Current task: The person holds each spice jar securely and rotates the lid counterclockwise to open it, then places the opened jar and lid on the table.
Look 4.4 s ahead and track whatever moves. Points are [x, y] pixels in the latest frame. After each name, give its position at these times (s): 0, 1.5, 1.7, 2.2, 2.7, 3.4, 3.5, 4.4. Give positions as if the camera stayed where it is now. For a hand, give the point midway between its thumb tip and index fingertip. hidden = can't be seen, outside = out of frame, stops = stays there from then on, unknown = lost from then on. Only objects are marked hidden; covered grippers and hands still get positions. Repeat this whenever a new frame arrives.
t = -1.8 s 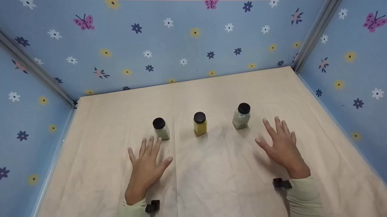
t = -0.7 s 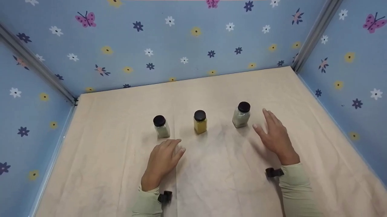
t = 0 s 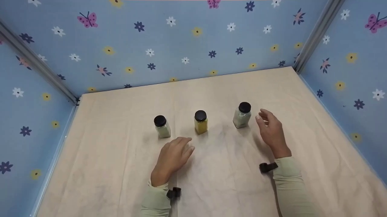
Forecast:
left hand: [188, 140] [219, 130] [222, 128] [224, 123] [228, 118] [228, 109] [229, 109] [233, 109]
right hand: [255, 110] [245, 118] [244, 118] [243, 116] stops

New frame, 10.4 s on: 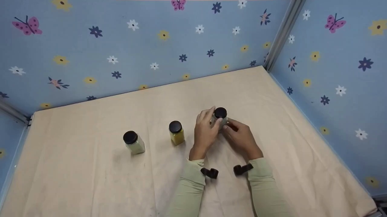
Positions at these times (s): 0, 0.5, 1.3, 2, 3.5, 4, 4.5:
black screw lid of a pale green spice jar: [221, 113] [220, 113] [221, 112] [221, 113] [214, 111] [212, 117] [210, 123]
left hand: [213, 110] [214, 111] [214, 110] [213, 109] [209, 109] [207, 115] [205, 122]

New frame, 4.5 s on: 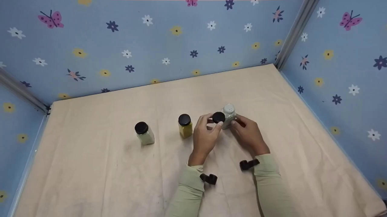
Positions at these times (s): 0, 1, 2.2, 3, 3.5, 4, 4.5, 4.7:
black screw lid of a pale green spice jar: [218, 118] [216, 128] [213, 135] [215, 136] [217, 137] [218, 138] [220, 141] [221, 143]
left hand: [214, 116] [212, 125] [209, 133] [213, 133] [215, 132] [216, 134] [216, 136] [217, 138]

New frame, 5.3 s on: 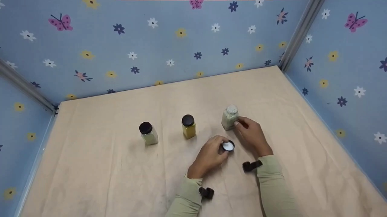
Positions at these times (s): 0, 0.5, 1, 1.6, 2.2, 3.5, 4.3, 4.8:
black screw lid of a pale green spice jar: [228, 146] [230, 147] [231, 149] [234, 148] stops
left hand: [223, 143] [222, 149] [223, 151] [224, 149] [226, 147] [205, 133] [193, 128] [184, 125]
right hand: [231, 117] [231, 117] [231, 117] [231, 117] [231, 117] [231, 126] [213, 130] [201, 125]

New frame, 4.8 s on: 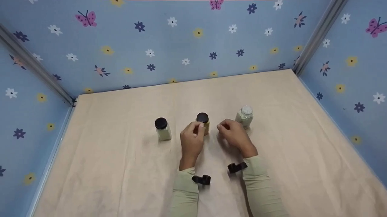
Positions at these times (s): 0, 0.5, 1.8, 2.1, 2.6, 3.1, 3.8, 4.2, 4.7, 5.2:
right hand: [214, 124] [209, 122] [203, 124] stops

